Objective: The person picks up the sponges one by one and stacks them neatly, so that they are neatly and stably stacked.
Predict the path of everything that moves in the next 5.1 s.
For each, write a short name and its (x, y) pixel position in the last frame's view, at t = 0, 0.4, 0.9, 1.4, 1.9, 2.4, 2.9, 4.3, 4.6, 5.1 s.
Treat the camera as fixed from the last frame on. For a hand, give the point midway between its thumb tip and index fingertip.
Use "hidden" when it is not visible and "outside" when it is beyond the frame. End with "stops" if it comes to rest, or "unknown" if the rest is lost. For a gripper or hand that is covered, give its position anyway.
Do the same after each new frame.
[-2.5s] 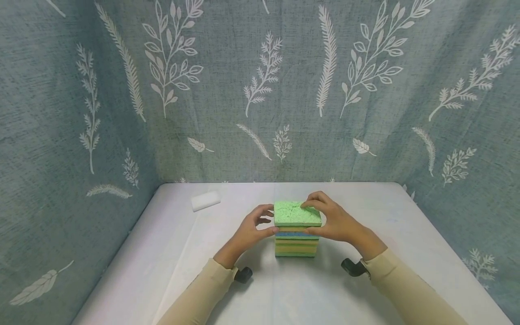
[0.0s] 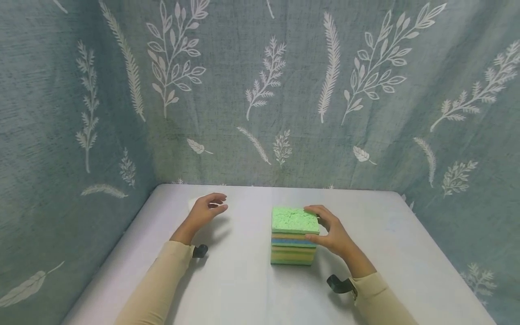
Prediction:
white rectangular sponge: (193, 203) (193, 203) (193, 203) (207, 202) (208, 202) (214, 193) (239, 189) (287, 208) (294, 211) (299, 216)
left hand: (221, 201) (211, 195) (198, 196) (192, 202) (194, 204) (203, 196) (223, 192) (270, 207) (276, 210) (281, 215)

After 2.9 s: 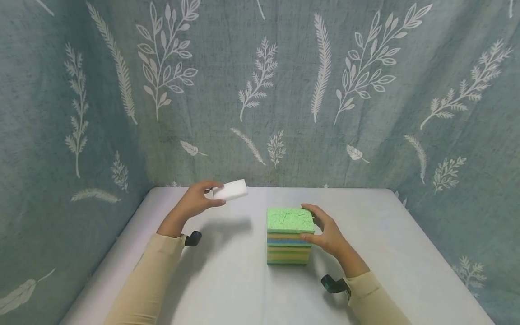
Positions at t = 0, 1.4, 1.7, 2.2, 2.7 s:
white rectangular sponge: (231, 190) (278, 206) (285, 209) (290, 214) (290, 217)
left hand: (218, 194) (264, 208) (271, 210) (276, 215) (276, 217)

